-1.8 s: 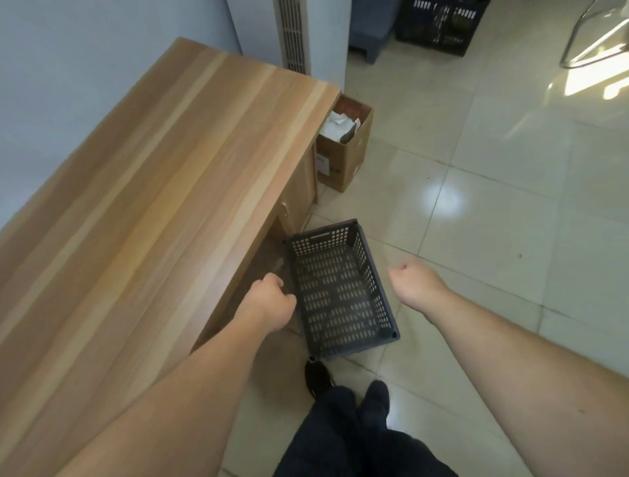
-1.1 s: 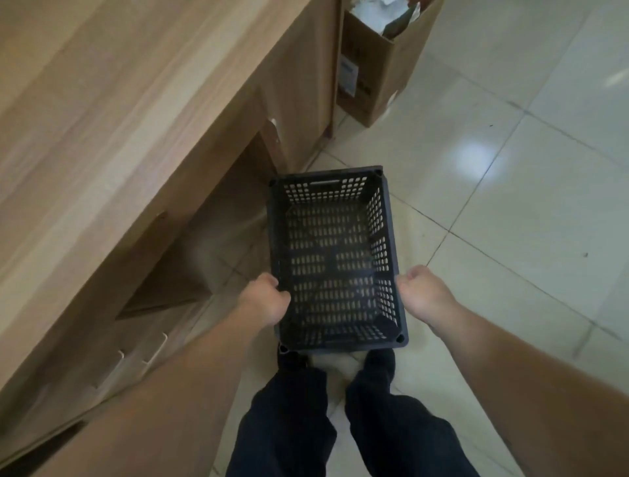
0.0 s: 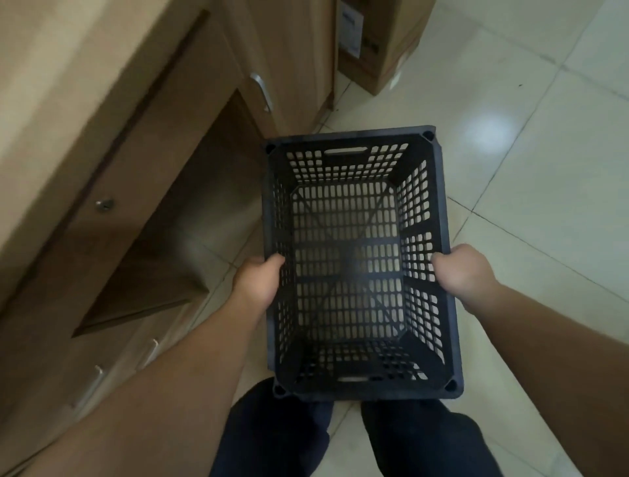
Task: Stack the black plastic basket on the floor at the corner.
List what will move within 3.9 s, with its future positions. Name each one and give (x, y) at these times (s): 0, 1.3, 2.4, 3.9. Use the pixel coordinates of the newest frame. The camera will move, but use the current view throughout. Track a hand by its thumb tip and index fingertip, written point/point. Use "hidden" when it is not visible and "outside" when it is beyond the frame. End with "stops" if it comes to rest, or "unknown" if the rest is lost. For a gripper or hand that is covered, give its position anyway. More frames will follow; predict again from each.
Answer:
black plastic basket: (356, 264) outside hidden hidden
left hand: (282, 255)/(286, 267) outside unknown
right hand: (439, 256)/(442, 268) outside unknown

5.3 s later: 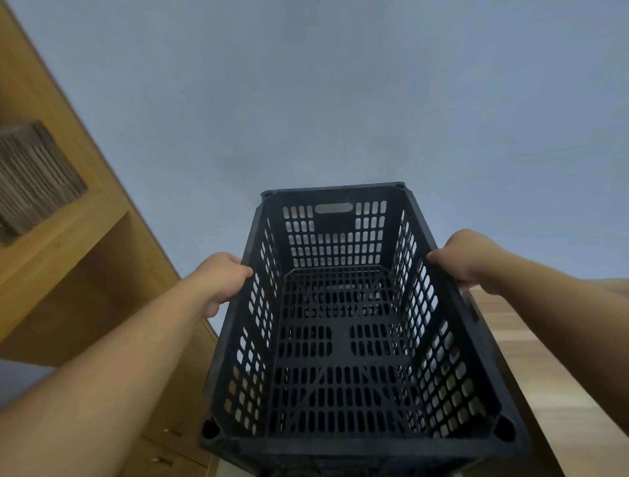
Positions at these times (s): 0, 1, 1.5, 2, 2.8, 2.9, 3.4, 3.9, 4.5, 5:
black plastic basket: (349, 329) (346, 334) (353, 334) (354, 338) (387, 337) (384, 338) (372, 340) (360, 337) (367, 334) (400, 330)
stack of black plastic baskets: outside outside outside outside outside outside outside (314, 451) (342, 471) (371, 469)
left hand: (248, 272)/(253, 279) (247, 269)/(249, 278) (250, 270)/(262, 282) (241, 287)/(252, 304) (267, 316)/(257, 316) (267, 313)/(251, 306) (268, 256)/(256, 225) (289, 250)/(281, 207) (288, 258)/(268, 221) (284, 273)/(255, 244)
right hand: (440, 256)/(447, 269) (434, 260)/(447, 283) (451, 290)/(454, 280) (444, 282)/(443, 269) (452, 265)/(455, 248) (459, 276)/(463, 256) (503, 321)/(521, 304) (489, 387)/(537, 354) (527, 355)/(546, 314) (534, 303)/(542, 265)

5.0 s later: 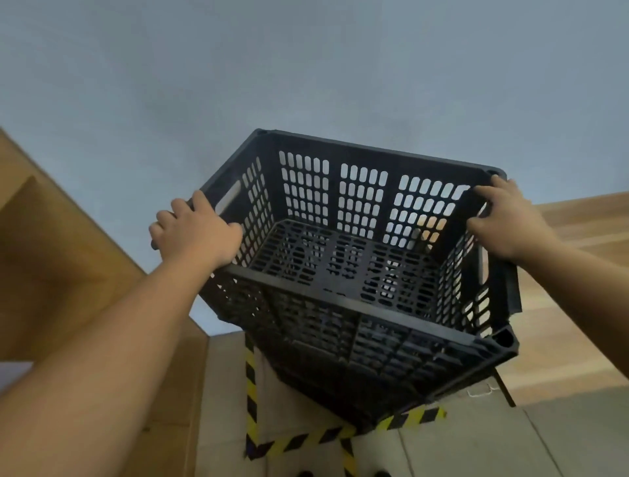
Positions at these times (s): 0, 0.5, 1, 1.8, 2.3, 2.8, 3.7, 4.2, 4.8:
black plastic basket: (354, 266) (352, 243) (352, 238) (350, 231) (346, 230) (341, 232) (345, 239) (349, 241) (344, 233)
stack of black plastic baskets: (339, 393) (360, 367) (364, 363) (344, 355) (338, 356) (330, 356) (331, 361) (335, 366) (345, 354)
left hand: (231, 224)/(194, 196) (229, 239)/(175, 218) (211, 239)/(196, 227) (193, 239)/(193, 203) (185, 220)/(195, 217) (226, 293)/(241, 292) (227, 298)/(239, 294) (237, 312)/(251, 304) (247, 305)/(266, 302)
right hand: (470, 224)/(477, 189) (439, 181)/(435, 151) (451, 192)/(451, 161) (489, 251)/(472, 207) (502, 226)/(480, 230) (455, 305)/(437, 306) (438, 324)/(444, 325) (457, 333)/(451, 324) (455, 299)/(448, 302)

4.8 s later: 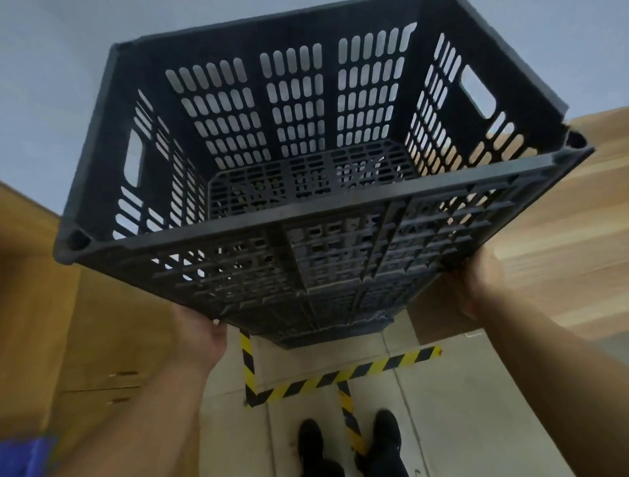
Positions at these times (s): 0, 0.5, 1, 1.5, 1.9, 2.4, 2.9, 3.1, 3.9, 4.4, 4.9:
black plastic basket: (314, 172) (313, 168) (315, 174) (321, 162) (321, 163) (320, 164) (316, 153) (315, 155) (319, 156) (324, 151) (320, 162)
stack of black plastic baskets: (329, 315) (328, 311) (333, 311) (344, 305) (341, 306) (337, 309) (338, 299) (339, 300) (335, 308) (350, 323) (353, 345)
left hand: (194, 276)/(220, 269) (197, 274)/(215, 261) (197, 279)/(218, 266) (207, 284)/(223, 267) unknown
right hand: (459, 247)/(449, 251) (475, 246)/(458, 248) (461, 252)/(453, 247) (464, 245)/(454, 242) unknown

